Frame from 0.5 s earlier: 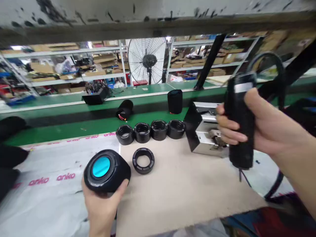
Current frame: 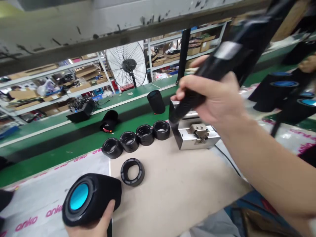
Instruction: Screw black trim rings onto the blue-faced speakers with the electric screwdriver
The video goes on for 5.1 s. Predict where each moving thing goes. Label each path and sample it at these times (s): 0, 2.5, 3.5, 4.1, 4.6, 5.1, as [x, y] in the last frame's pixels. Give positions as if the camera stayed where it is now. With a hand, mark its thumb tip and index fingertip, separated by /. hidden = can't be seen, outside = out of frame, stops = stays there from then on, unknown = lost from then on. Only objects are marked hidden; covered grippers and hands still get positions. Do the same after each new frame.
black electric screwdriver: [217, 69] [258, 103] [180, 149] [200, 160] [205, 166] [207, 167]
black speaker with blue face: [90, 199] [167, 197] [174, 198] [176, 188] [175, 187] [174, 192]
black trim ring: [161, 126] [161, 126] [168, 156] [189, 177] [185, 178] [188, 177]
left hand: [113, 195]/[83, 192] [187, 208]/[144, 175] outside/[150, 168] [203, 208]/[158, 166] [209, 204]/[146, 161] [191, 206]/[148, 162]
right hand: [179, 82]/[193, 68] [244, 109]/[233, 101] [178, 163]/[162, 138] [186, 168]/[174, 153] [191, 176]/[175, 156] [199, 211]/[174, 159]

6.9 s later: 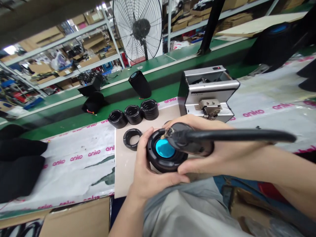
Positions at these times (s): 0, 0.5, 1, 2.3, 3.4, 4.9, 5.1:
black electric screwdriver: [192, 140] [188, 133] [192, 126] outside [283, 26] hidden [221, 15]
black speaker with blue face: [166, 152] [166, 151] [166, 151] [193, 149] [186, 132] stops
black trim ring: [167, 151] [166, 149] [166, 149] [194, 149] [186, 131] stops
left hand: [191, 186]/[151, 130] [191, 190]/[147, 125] [191, 177]/[155, 130] [218, 163]/[177, 126] [205, 141]/[177, 112] [211, 143]/[183, 112] [211, 143]/[181, 113]
right hand: [177, 164]/[165, 131] [179, 161]/[157, 128] [179, 162]/[159, 120] [311, 74]/[283, 71] [292, 3]/[242, 54] unknown

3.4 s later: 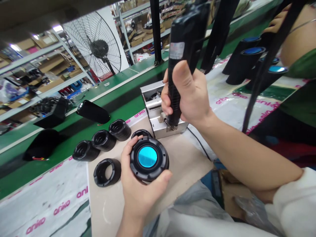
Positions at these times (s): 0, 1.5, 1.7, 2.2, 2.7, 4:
black electric screwdriver: [180, 66] hidden [96, 86] [150, 70] [179, 61] hidden
black speaker with blue face: [149, 160] [158, 157] [156, 156] [153, 159] [149, 160] [150, 152]
black trim ring: [149, 159] [158, 155] [157, 155] [154, 158] [149, 158] [150, 151]
left hand: [168, 164]/[137, 139] [172, 168]/[140, 141] [172, 167]/[138, 141] [171, 170]/[139, 142] stops

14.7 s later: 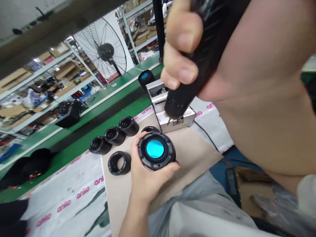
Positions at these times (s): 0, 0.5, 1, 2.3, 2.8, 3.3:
black electric screwdriver: [202, 53] [188, 38] [179, 63] hidden hidden [148, 64]
black speaker with blue face: [156, 151] [157, 151] [156, 151] [154, 151] [164, 165] [156, 152]
left hand: [181, 161]/[147, 135] [177, 159]/[147, 134] [175, 156]/[147, 135] [178, 159]/[149, 135] [173, 152]/[157, 144] [176, 158]/[150, 139]

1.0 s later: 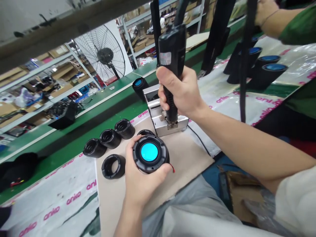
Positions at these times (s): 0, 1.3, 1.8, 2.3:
black electric screwdriver: [171, 72] hidden hidden [141, 75]
black speaker with blue face: [150, 154] [148, 154] [157, 168] [150, 155]
left hand: [168, 159]/[142, 138] [171, 162]/[143, 138] [166, 156]/[151, 147] [169, 161]/[145, 142]

